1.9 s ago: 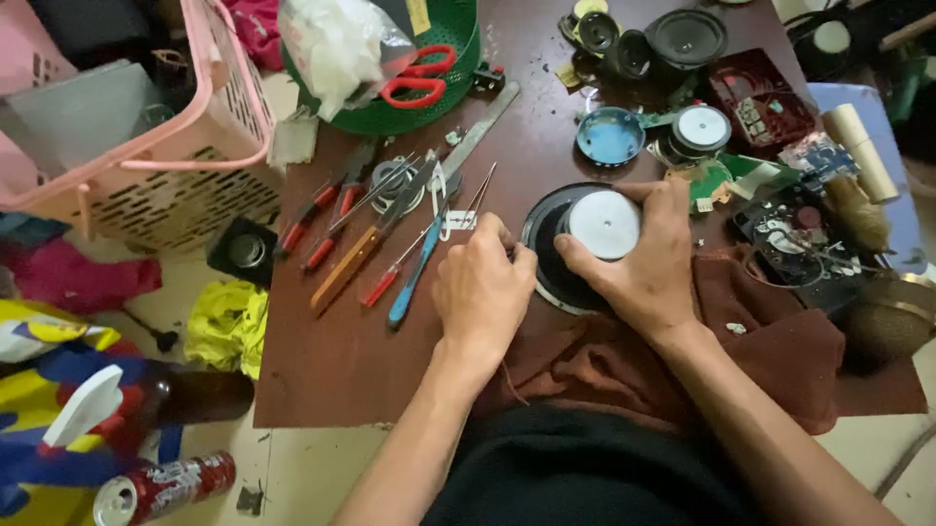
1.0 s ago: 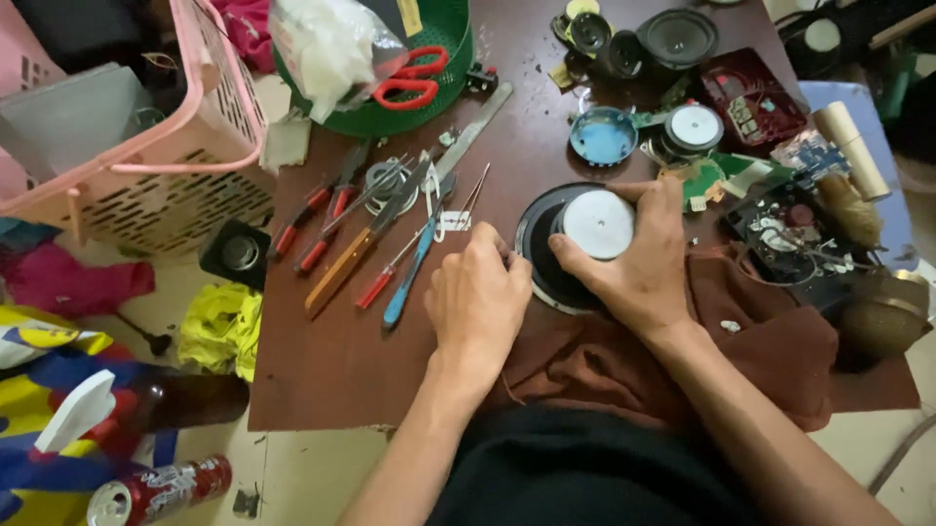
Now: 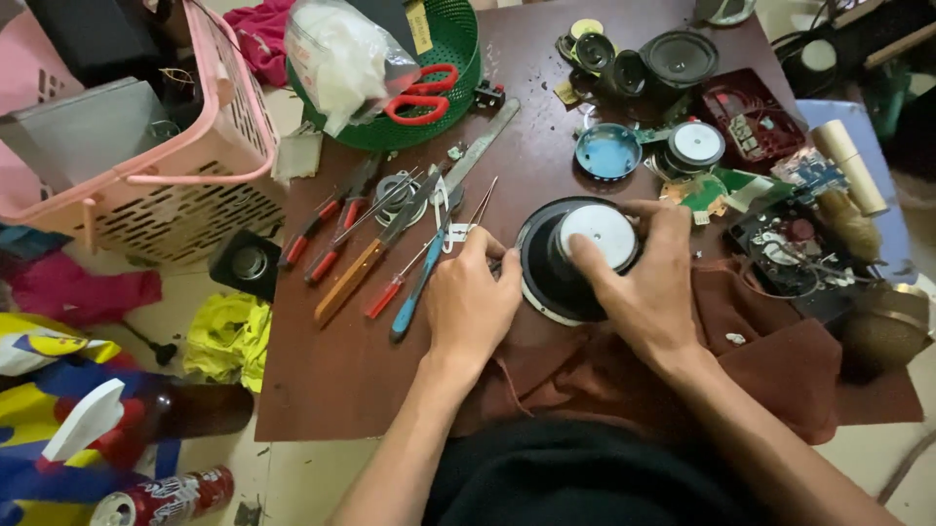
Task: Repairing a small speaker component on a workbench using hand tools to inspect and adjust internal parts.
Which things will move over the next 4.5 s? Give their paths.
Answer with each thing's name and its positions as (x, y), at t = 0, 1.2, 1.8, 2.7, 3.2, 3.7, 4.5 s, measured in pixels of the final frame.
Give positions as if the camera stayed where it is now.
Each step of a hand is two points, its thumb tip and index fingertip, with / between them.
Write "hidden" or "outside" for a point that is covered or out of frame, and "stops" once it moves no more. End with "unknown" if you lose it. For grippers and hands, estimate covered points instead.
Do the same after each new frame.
left hand: (513, 258)/(502, 261) (525, 266)/(510, 272) (525, 266)/(514, 270) (526, 259)/(518, 261) (524, 261)/(515, 261) (524, 262)/(514, 266) (535, 249)/(517, 253)
right hand: (573, 245)/(629, 209) (568, 291)/(631, 232) (568, 289)/(630, 229) (570, 291)/(629, 232) (570, 290)/(629, 234) (570, 288)/(631, 231) (568, 290)/(633, 228)

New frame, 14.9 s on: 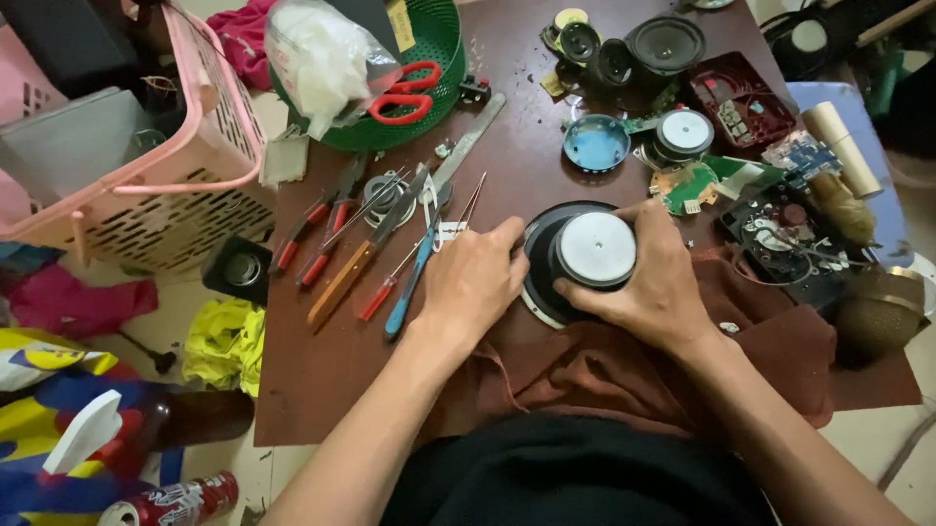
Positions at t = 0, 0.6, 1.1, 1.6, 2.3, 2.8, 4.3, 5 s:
left hand: (519, 257)/(515, 249) (521, 250)/(517, 240) (521, 248)/(515, 241) (524, 245)/(519, 235) (517, 245)/(522, 224) (521, 240)/(517, 232) (519, 238)/(515, 238) (523, 246)/(519, 237)

